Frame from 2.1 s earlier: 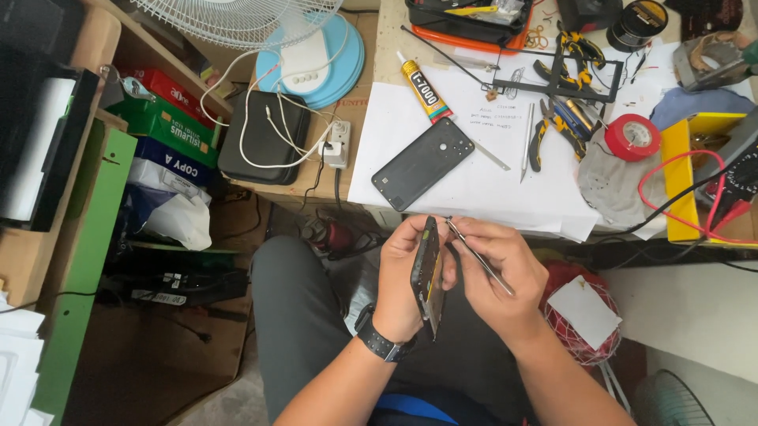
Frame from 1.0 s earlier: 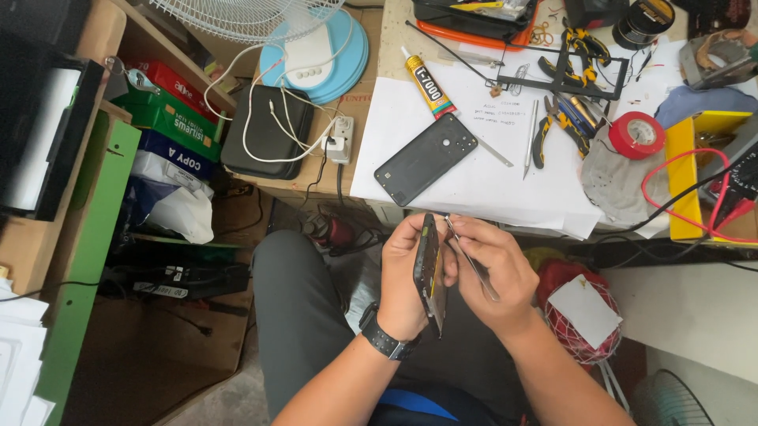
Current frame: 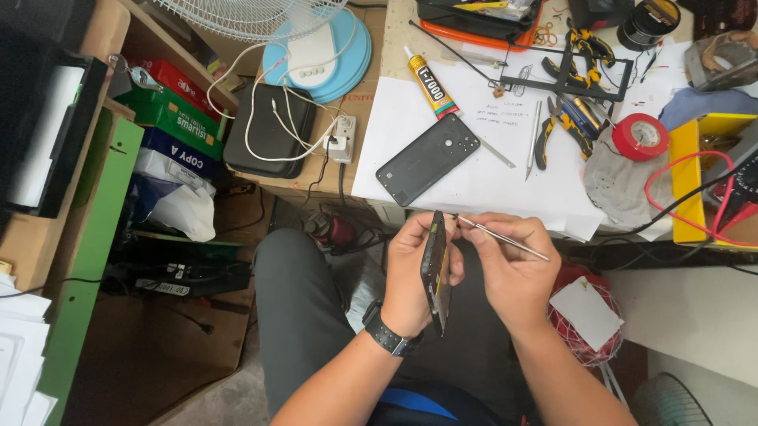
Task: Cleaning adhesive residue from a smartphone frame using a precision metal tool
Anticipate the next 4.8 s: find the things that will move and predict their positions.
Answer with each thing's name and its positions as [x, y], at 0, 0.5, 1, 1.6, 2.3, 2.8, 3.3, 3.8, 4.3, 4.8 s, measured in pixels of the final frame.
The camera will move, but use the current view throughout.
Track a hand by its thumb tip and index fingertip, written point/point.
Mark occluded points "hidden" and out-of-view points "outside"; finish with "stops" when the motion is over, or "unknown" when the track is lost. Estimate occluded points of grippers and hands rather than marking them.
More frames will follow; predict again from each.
black smartphone without back cover: [436, 272] [437, 251] [453, 200] [465, 206] [458, 209] [457, 205] stops
metal tweezers: [503, 238] [524, 216] [557, 200] [530, 198] [524, 208] [524, 211] [520, 208] stops
left hand: [453, 221]/[456, 225] [451, 204]/[454, 212] [434, 166]/[448, 170] [469, 223]/[441, 158] [461, 222]/[445, 160] [459, 225]/[444, 167] [460, 224]/[444, 165] [462, 223]/[445, 162] stops
right hand: [477, 229]/[488, 229] [495, 209]/[504, 209] [532, 194]/[543, 190] [504, 197]/[521, 190] [495, 203]/[512, 198] [492, 207]/[509, 203] [490, 206]/[507, 200] stops

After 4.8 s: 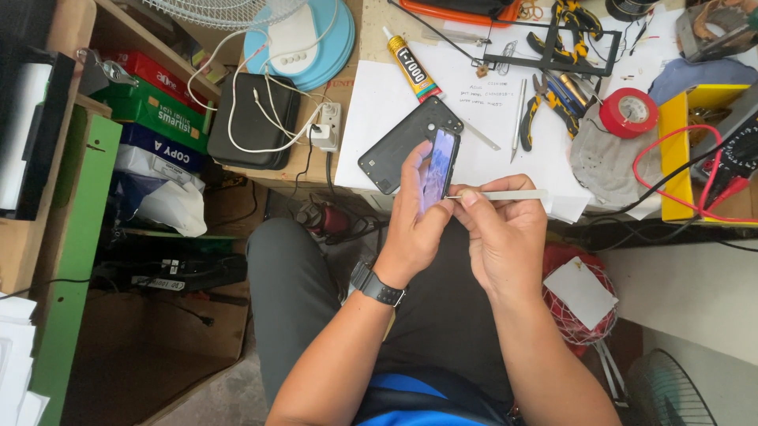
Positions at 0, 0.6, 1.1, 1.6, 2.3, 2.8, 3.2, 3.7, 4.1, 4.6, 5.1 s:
black smartphone without back cover: [435, 192] [437, 192] [439, 191] [449, 177] [454, 178] [451, 179] [447, 178] [449, 181] [457, 187] stops
metal tweezers: [499, 195] [499, 195] [500, 196] [514, 179] [505, 182] [496, 208] [486, 214] [489, 218] [510, 187] [509, 190] [499, 188]
left hand: [448, 206]/[428, 143] [443, 202]/[430, 146] [443, 194]/[436, 146] [447, 173]/[446, 133] [445, 165]/[436, 134] [441, 172]/[415, 138] [442, 175]/[413, 138] [439, 177]/[413, 142] [447, 178]/[427, 142] [447, 180]/[421, 141] [446, 183]/[423, 147]
right hand: [468, 191]/[486, 187] [473, 192]/[490, 183] [473, 189]/[487, 185] [489, 174]/[497, 169] [474, 173]/[467, 171] [469, 191]/[469, 171] [464, 194]/[466, 174] [471, 192]/[465, 176] [479, 179]/[471, 175] [477, 184]/[473, 180] [473, 178]/[467, 181]

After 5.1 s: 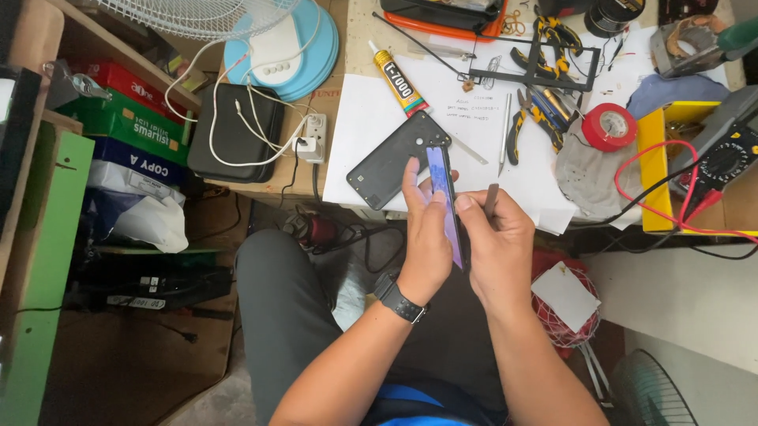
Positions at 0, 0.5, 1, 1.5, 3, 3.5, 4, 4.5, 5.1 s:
black smartphone without back cover: [447, 207] [454, 202] [468, 175] [467, 164] [478, 165] [464, 162] [458, 173] [447, 165] [451, 171]
metal tweezers: [489, 206] [499, 200] [516, 168] [512, 157] [528, 156] [576, 158] [516, 178] [499, 175] [504, 181]
left hand: [436, 200]/[411, 163] [444, 192]/[422, 160] [460, 159]/[427, 135] [465, 150]/[437, 125] [465, 150]/[442, 129] [461, 150]/[445, 128] [453, 161]/[446, 132] [443, 158]/[435, 120] [447, 165]/[439, 127]
right hand: [462, 196]/[457, 199] [470, 190]/[465, 195] [487, 164]/[484, 170] [517, 149]/[484, 152] [499, 158]/[495, 154] [594, 159]/[560, 134] [483, 174]/[498, 163] [468, 166]/[481, 159] [474, 173]/[487, 164]

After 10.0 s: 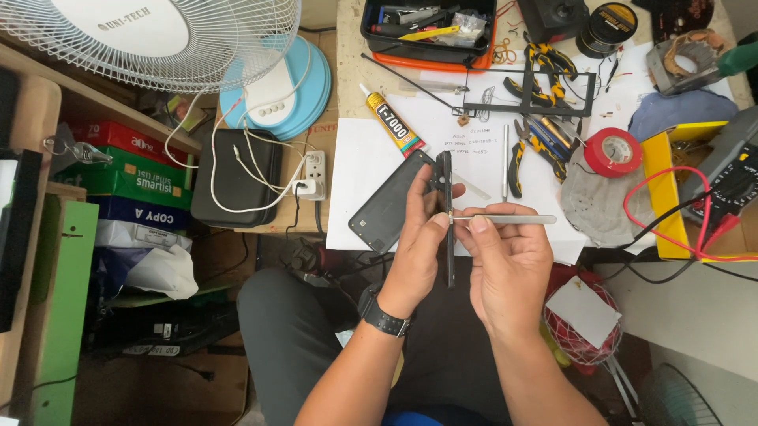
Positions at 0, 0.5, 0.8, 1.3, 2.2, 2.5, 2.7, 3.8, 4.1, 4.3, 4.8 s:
left hand: [443, 220]/[426, 169] [443, 221]/[422, 168] [444, 221]/[422, 167] [443, 222]/[421, 166] [445, 227]/[426, 165] [444, 231]/[425, 169] [445, 231]/[426, 171] [446, 235]/[427, 170] [449, 238]/[427, 172] [452, 238]/[428, 171] [466, 245]/[421, 164]

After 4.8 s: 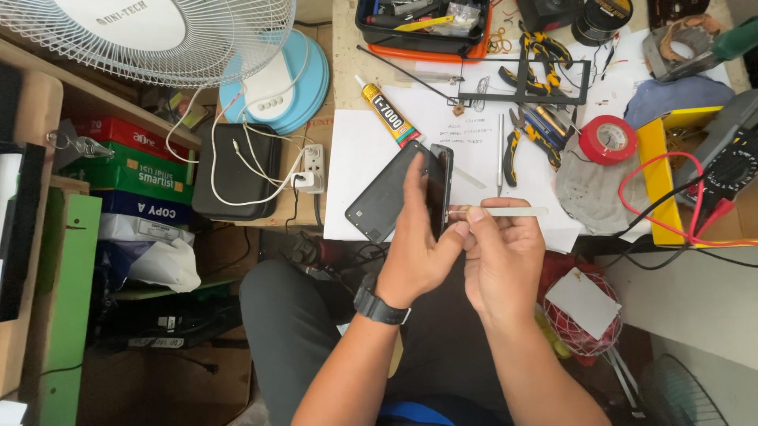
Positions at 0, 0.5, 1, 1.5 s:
black smartphone without back cover: [441, 206] [368, 215] [362, 219] [360, 214]
metal tweezers: [499, 212] [473, 160] [439, 179] [416, 198]
left hand: [461, 233]/[417, 154] [381, 224]/[359, 173] [373, 227]/[346, 175] [368, 221]/[342, 172]
right hand: [475, 212]/[486, 206] [449, 172]/[455, 164] [418, 193]/[420, 181] [405, 203]/[398, 195]

